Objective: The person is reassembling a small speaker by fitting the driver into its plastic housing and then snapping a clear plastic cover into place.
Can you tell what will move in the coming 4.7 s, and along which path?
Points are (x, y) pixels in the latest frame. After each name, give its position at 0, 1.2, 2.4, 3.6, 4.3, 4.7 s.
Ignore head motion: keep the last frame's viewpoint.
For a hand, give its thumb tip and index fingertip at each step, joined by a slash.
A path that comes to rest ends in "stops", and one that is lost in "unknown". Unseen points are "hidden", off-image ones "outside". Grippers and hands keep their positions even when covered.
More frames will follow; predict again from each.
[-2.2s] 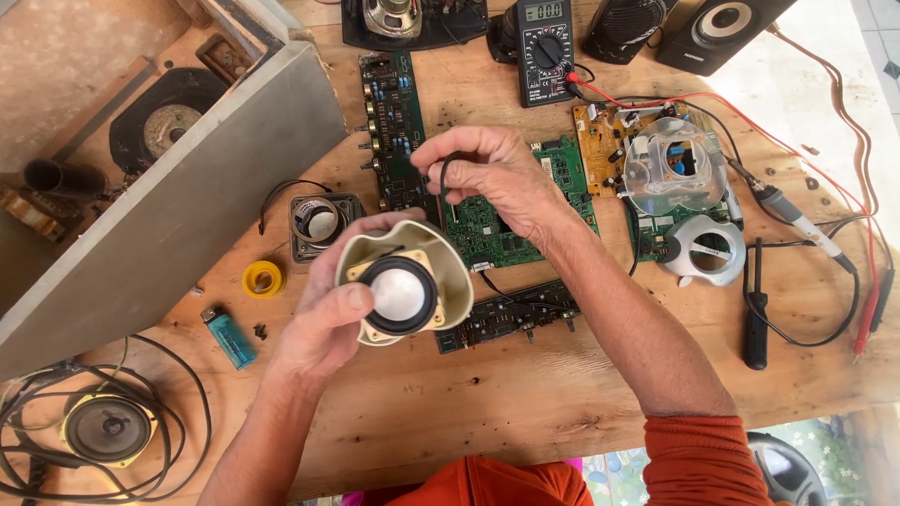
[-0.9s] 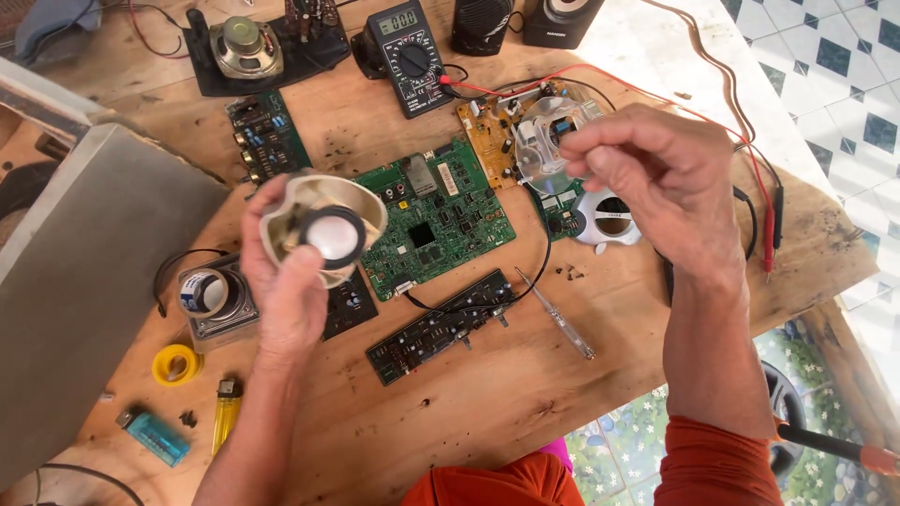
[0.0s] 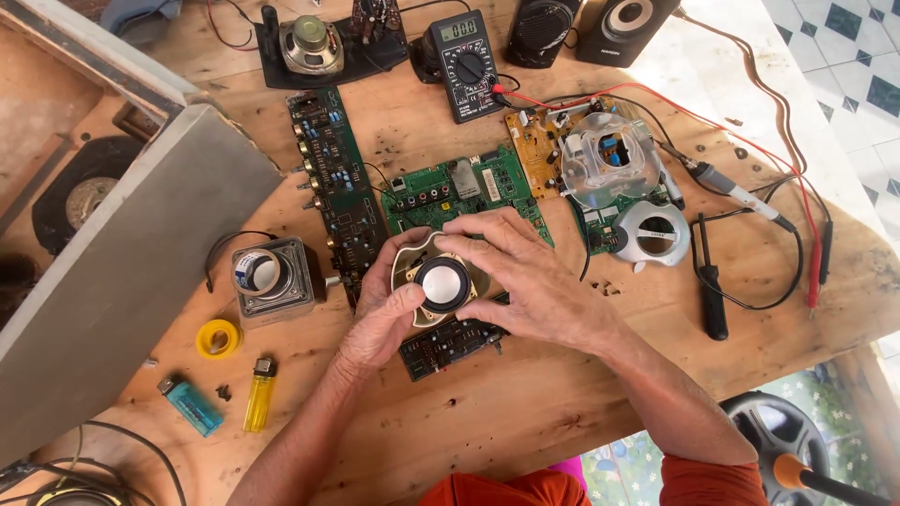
beige plastic speaker housing with driver: (440, 280) (429, 268) (459, 289) (444, 269) (440, 265) (436, 273)
clear plastic speaker cover: (607, 156) (607, 156) (607, 156) (607, 151) (512, 237) (438, 270)
left hand: (420, 283)/(422, 230) (384, 243)/(420, 235) (424, 275)/(447, 242) (410, 258)/(429, 234) (409, 257)/(430, 231) (394, 258)/(415, 234)
right hand: (458, 312)/(436, 245) (521, 257)/(517, 206) (472, 312)/(469, 253) (597, 158)/(631, 122) (503, 244)/(522, 188) (435, 274)/(443, 228)

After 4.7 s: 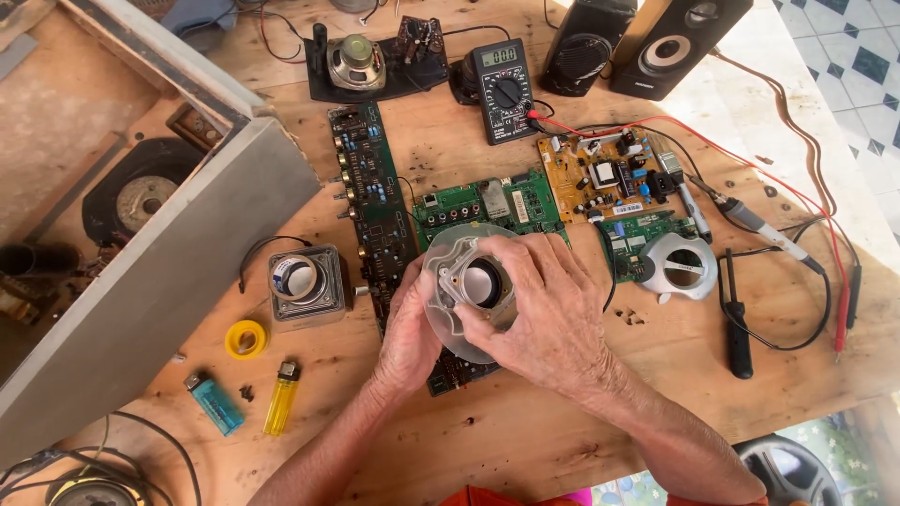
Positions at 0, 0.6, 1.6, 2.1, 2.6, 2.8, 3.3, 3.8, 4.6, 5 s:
clear plastic speaker cover: (475, 290) (474, 291) (475, 296) (479, 292) (481, 295) (483, 293) (475, 277) (470, 269) stops
left hand: (426, 274)/(445, 251) (428, 265)/(461, 246) (422, 270)/(447, 251) (428, 269)/(448, 267) (433, 272)/(451, 270) (427, 277)/(446, 269) (429, 271)/(454, 252) (427, 268)/(452, 254) (414, 262)/(450, 252) (412, 268)/(442, 249)
right hand: (469, 293)/(482, 249) (461, 301)/(477, 253) (463, 298)/(479, 250) (479, 294)/(487, 248) (476, 294)/(488, 250) (477, 292)/(490, 249) (497, 307)/(477, 230) (486, 287)/(462, 226) (480, 278)/(460, 217) (482, 290)/(462, 215)

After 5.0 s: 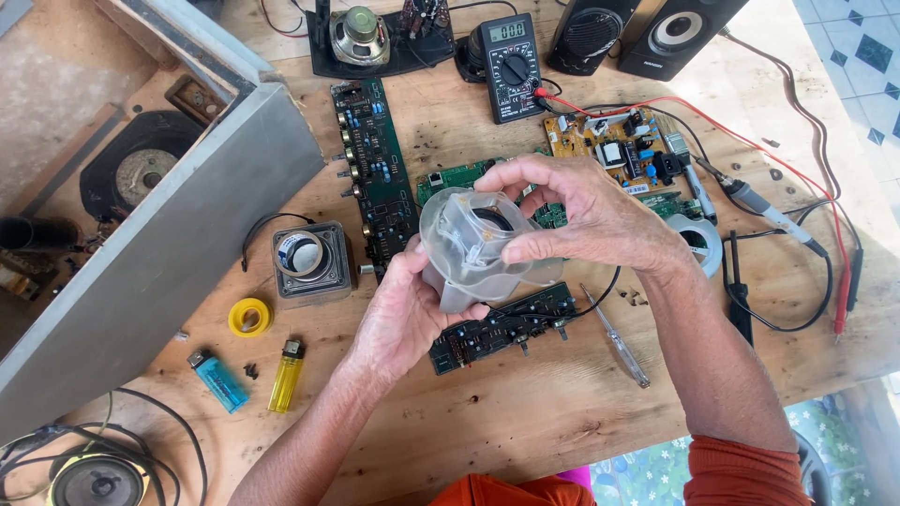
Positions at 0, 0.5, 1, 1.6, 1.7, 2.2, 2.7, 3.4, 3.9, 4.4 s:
beige plastic speaker housing with driver: (465, 278) (473, 261) (475, 265) (477, 275) (477, 278) (486, 281) (488, 281) (472, 272) (484, 270) (472, 267)
clear plastic speaker cover: (482, 239) (484, 250) (479, 264) (478, 272) (477, 275) (488, 280) (491, 280) (541, 244) (501, 263) (508, 250)
left hand: (423, 244)/(452, 227) (426, 252)/(447, 216) (427, 258)/(450, 216) (427, 273)/(452, 212) (428, 268)/(454, 214) (439, 262)/(466, 222) (434, 257)/(462, 218) stops
right hand: (496, 264)/(477, 189) (492, 279)/(479, 204) (479, 293)/(476, 220) (479, 302)/(481, 237) (482, 300)/(482, 242) (491, 310)/(491, 248) (496, 303)/(492, 247) (552, 280)/(573, 184) (505, 299)/(522, 228) (515, 285)/(536, 215)

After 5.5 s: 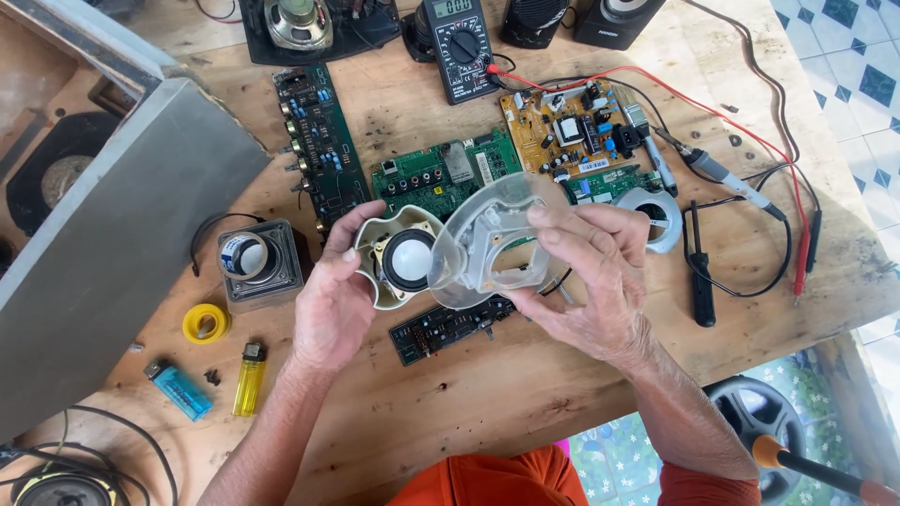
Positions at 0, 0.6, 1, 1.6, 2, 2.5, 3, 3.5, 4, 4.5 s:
beige plastic speaker housing with driver: (404, 257) (388, 278) (404, 289) (399, 297) (394, 297) (395, 304) (398, 321) (402, 319) (403, 322) (401, 327)
clear plastic speaker cover: (502, 243) (482, 299) (479, 300) (495, 281) (494, 274) (457, 290) (379, 323) (383, 322) (385, 325) (394, 326)
left hand: (357, 256)/(377, 210) (335, 283)/(354, 225) (353, 290)/(372, 236) (350, 300)/(365, 247) (345, 304)/(362, 248) (352, 300)/(377, 255) (355, 293)/(377, 255) (350, 297)/(377, 256) (351, 302)/(379, 257) (346, 313)/(378, 260)
right hand: (495, 274)/(545, 234) (484, 321)/(482, 273) (480, 324)/(476, 276) (492, 304)/(497, 256) (496, 296)/(514, 249) (467, 328)/(491, 273) (390, 349)/(371, 315) (397, 342)/(374, 311) (400, 349)/(380, 311) (415, 361)/(398, 310)

